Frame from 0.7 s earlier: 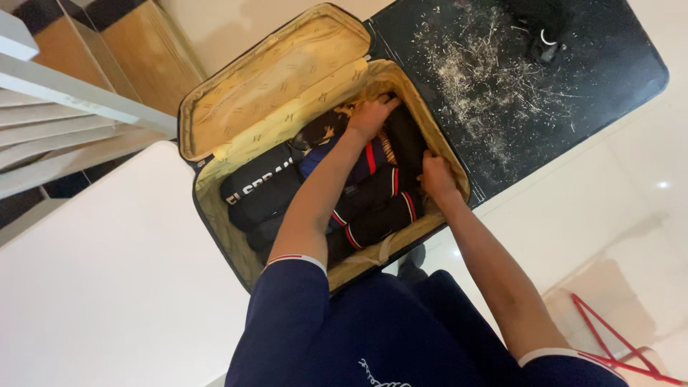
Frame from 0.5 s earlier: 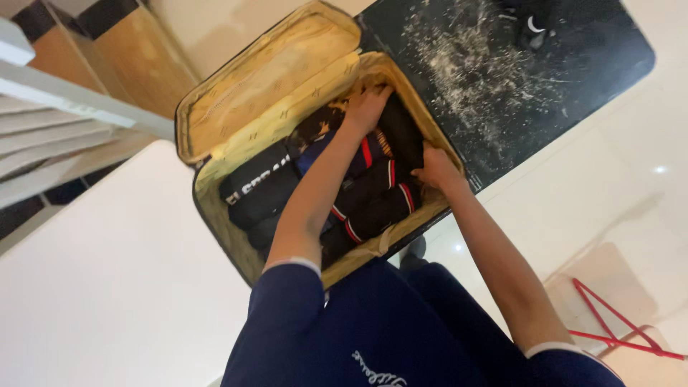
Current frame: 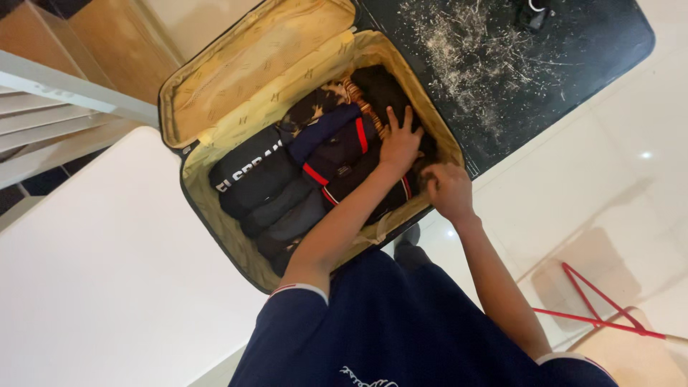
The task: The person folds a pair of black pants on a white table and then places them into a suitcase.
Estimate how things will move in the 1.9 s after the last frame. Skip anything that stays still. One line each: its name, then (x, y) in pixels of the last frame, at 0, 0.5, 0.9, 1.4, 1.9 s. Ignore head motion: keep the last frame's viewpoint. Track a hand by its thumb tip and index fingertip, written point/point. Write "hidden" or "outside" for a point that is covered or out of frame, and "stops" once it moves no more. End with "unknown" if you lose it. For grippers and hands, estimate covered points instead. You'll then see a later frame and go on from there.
left hand: (420, 156)/(420, 129) (417, 153)/(417, 123) (404, 190)/(408, 165) (412, 163)/(414, 142) (410, 205)/(402, 205)
right hand: (432, 180)/(425, 177) (429, 185)/(426, 187) (432, 186)/(426, 184) (424, 180)/(426, 184) (417, 185)/(423, 186)

